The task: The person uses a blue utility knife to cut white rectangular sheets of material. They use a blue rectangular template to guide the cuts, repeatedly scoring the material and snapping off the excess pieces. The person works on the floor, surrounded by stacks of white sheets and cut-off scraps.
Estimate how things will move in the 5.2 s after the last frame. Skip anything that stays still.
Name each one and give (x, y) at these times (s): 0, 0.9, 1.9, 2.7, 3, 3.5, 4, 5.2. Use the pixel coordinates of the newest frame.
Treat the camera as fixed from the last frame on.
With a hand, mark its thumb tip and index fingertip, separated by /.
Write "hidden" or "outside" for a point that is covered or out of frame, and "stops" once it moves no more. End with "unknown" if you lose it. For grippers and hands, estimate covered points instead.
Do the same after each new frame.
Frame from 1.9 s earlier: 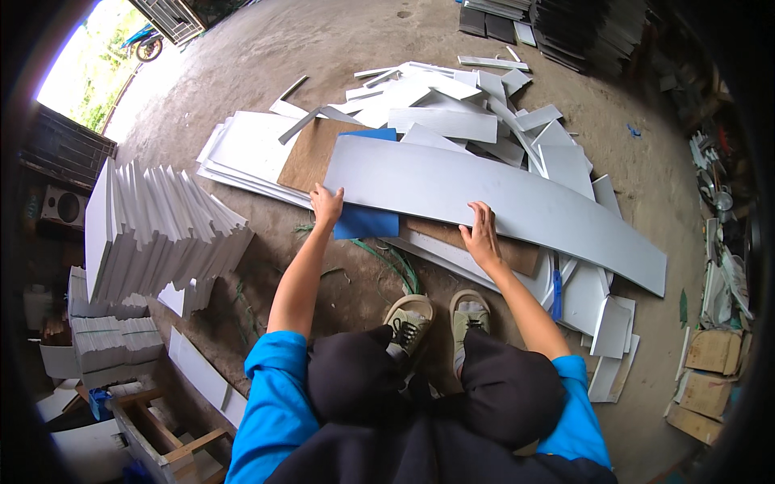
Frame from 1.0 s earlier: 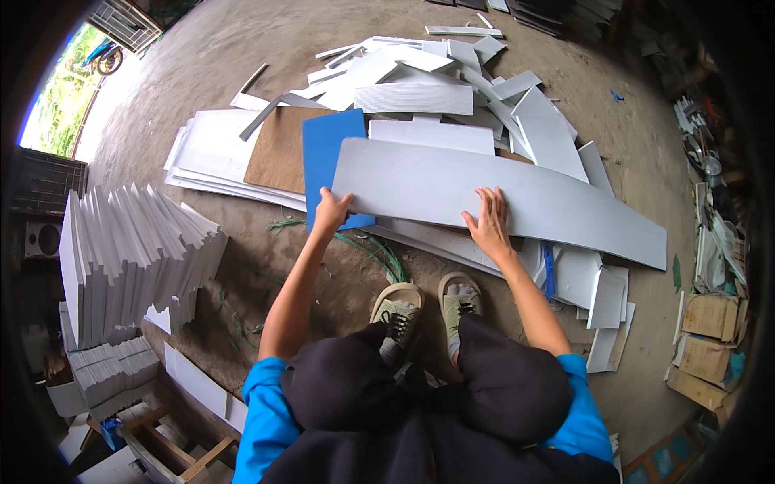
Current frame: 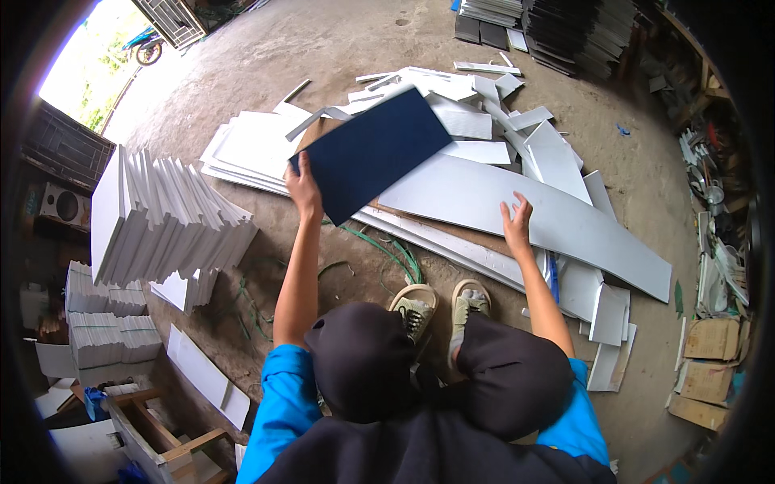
blue rectangular template: (371, 152) (472, 209) (466, 211) (434, 184) (431, 185) (446, 183) (477, 179) (471, 181)
long white sheet: (521, 208) (543, 225) (550, 230) stops
left hand: (305, 153)/(308, 159) (403, 181)/(388, 168) (390, 203)/(382, 193) (394, 204)/(394, 191) (396, 211)/(392, 189) (393, 214)/(393, 188) (404, 234)/(403, 194) (461, 245)/(471, 201)
right hand: (500, 205)/(514, 192) (532, 219)/(542, 208) (529, 215)/(536, 208) (501, 207)/(519, 195) (498, 207)/(516, 194) (504, 212)/(522, 194) (498, 211)/(516, 188) (497, 213)/(514, 190)

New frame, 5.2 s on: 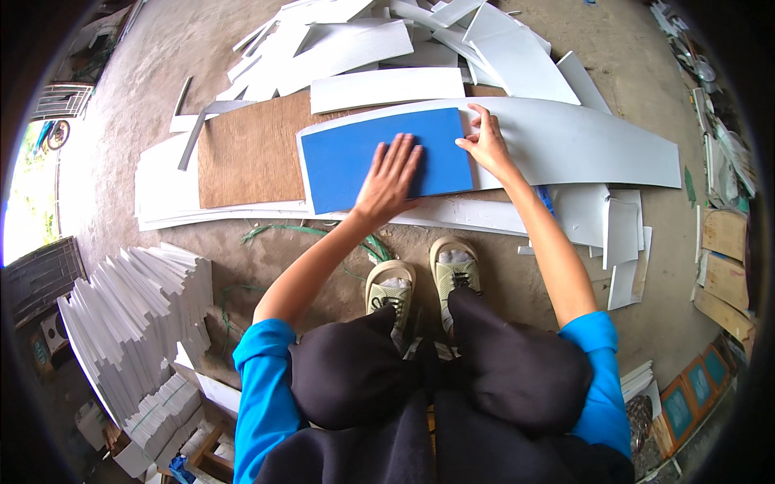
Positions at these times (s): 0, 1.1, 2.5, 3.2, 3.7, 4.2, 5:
blue utility knife: (546, 201) (549, 212) (489, 151) (468, 127) (471, 163) (475, 196) (473, 212)
left hand: (421, 199)/(414, 145) (449, 185)/(450, 140) (461, 195)/(456, 142) (460, 199)/(457, 136) unknown
right hand: (457, 141)/(471, 105) (546, 221)/(553, 204) (485, 160)/(488, 160) (464, 135)/(472, 126) (461, 135)/(469, 133) (471, 202)/(478, 197) (468, 220)/(478, 208)

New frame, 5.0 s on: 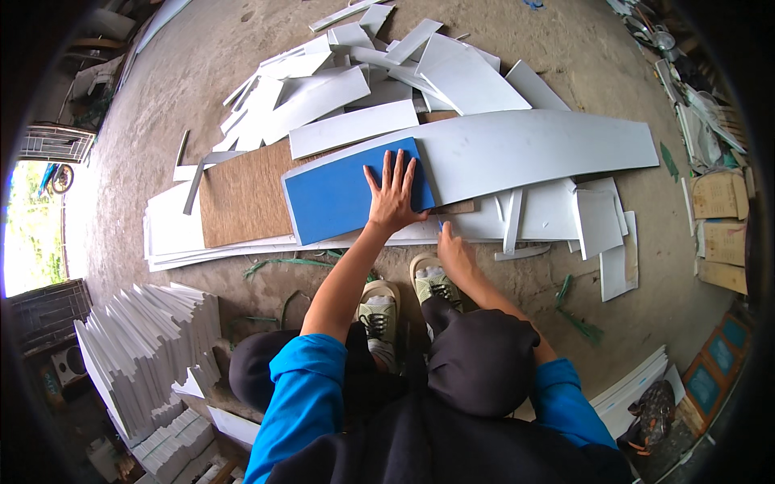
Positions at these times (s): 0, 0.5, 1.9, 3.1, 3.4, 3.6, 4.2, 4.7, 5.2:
blue utility knife: (441, 226) (432, 160) (448, 234) (441, 177) (436, 162) (441, 137) (452, 181) (447, 197) (443, 202)
right hand: (440, 235)/(448, 223) (430, 164)/(440, 163) (439, 219)/(445, 215) (436, 165)/(434, 173) (430, 143)/(431, 149) (432, 121)/(436, 124) (449, 163)/(444, 169) (444, 186)/(436, 190) (440, 190)/(431, 189)

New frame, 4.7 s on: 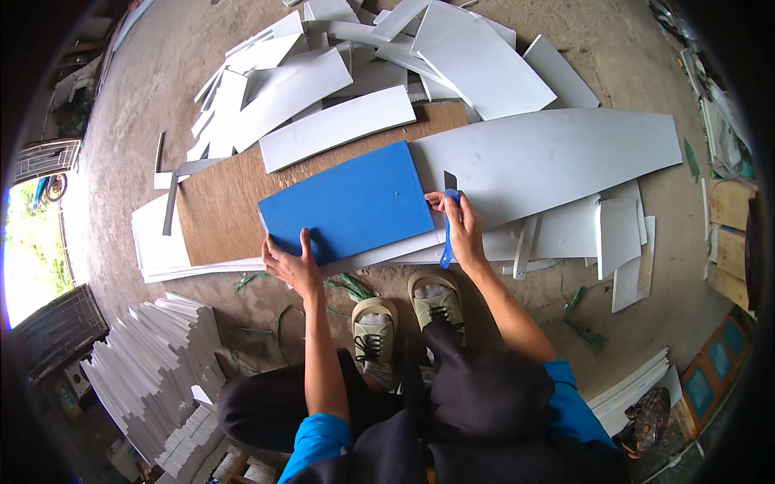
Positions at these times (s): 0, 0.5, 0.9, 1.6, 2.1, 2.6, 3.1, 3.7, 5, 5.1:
blue rectangular template: (350, 203) (348, 203) (353, 205) (335, 210) stops
blue utility knife: (451, 212) (446, 217) (451, 181) (420, 160) (415, 156) (424, 164) (426, 183) (442, 212) (459, 271) (460, 270)
left hand: (305, 231)/(267, 237) (304, 231)/(266, 238) (344, 200)/(304, 185) (398, 146)/(390, 144) (398, 143)/(389, 146) (400, 142)/(390, 146) (400, 142)/(389, 145) (394, 142)/(386, 143) (400, 141)/(389, 142) (401, 140)/(390, 140)
right hand: (448, 198)/(438, 201) (443, 203)/(433, 200) (446, 186)/(446, 186) (420, 168)/(431, 157) (419, 173)/(426, 166) (425, 174)/(434, 169) (421, 170)/(426, 163) (445, 223)/(454, 216) (452, 258)/(456, 248) (452, 258)/(458, 249)

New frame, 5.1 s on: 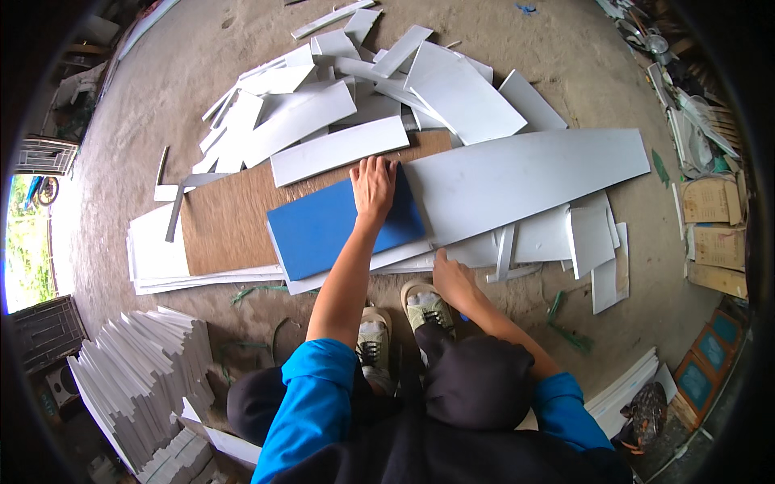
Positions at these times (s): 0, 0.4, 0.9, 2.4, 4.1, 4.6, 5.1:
blue rectangular template: (340, 223) (348, 221) (277, 165) (266, 165) stops
long white sheet: (476, 189) (476, 189) (476, 189) (496, 122) (490, 131) (553, 184) (553, 184)
blue utility knife: (448, 278) (452, 201) (442, 188) (492, 203) (453, 225) (435, 221) (424, 222)
left hand: (395, 164)/(385, 164) (437, 242)/(427, 212) (348, 177)/(343, 153) (424, 193)/(418, 165) (422, 198)/(416, 182) (421, 197)/(415, 180) (413, 199)/(410, 177)
right hand: (440, 268)/(445, 260) (447, 202)/(452, 202) (439, 191)/(444, 191) (489, 220)/(499, 208) (453, 239)/(465, 239) (433, 234)/(444, 234) (420, 235)/(431, 231)

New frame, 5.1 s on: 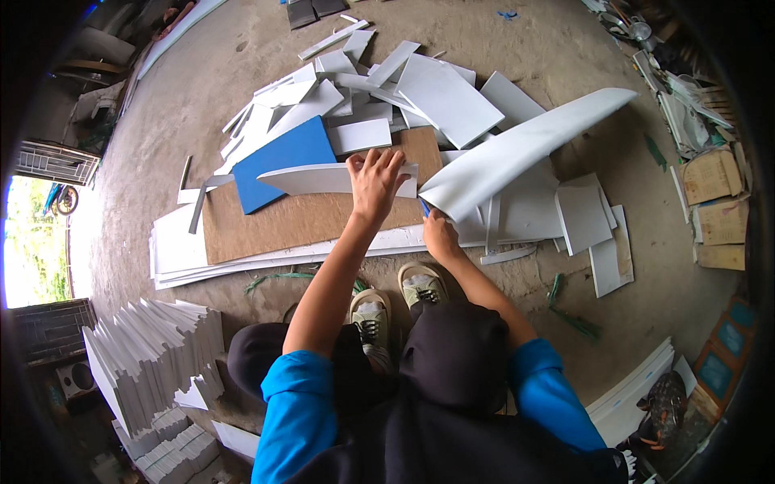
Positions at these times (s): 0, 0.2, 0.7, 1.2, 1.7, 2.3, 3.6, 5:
blue rectangular template: (282, 160) (282, 160) (282, 160) (282, 160) (294, 164) (310, 177) (335, 192) (311, 185)
white rectangular piece: (329, 179) (332, 178) (316, 195) (355, 211) (363, 222) (363, 222) (323, 159) (296, 145)
blue utility knife: (425, 208) (439, 235) (409, 225) (371, 182) (322, 144) hidden (343, 169) (343, 169)
left hand: (407, 178)/(402, 158) (407, 175)/(401, 154) (372, 156)/(358, 131) (306, 219)/(286, 214) (262, 204)/(245, 205) (272, 230)/(264, 221) (298, 235)/(285, 228) (269, 178)/(238, 152)
right hand: (422, 220)/(433, 217) (436, 240)/(447, 239) (406, 168)/(418, 154) (409, 172)/(420, 167) (407, 143)/(409, 120) (389, 150)/(388, 127) (391, 147)/(396, 123) (324, 166)/(322, 129)

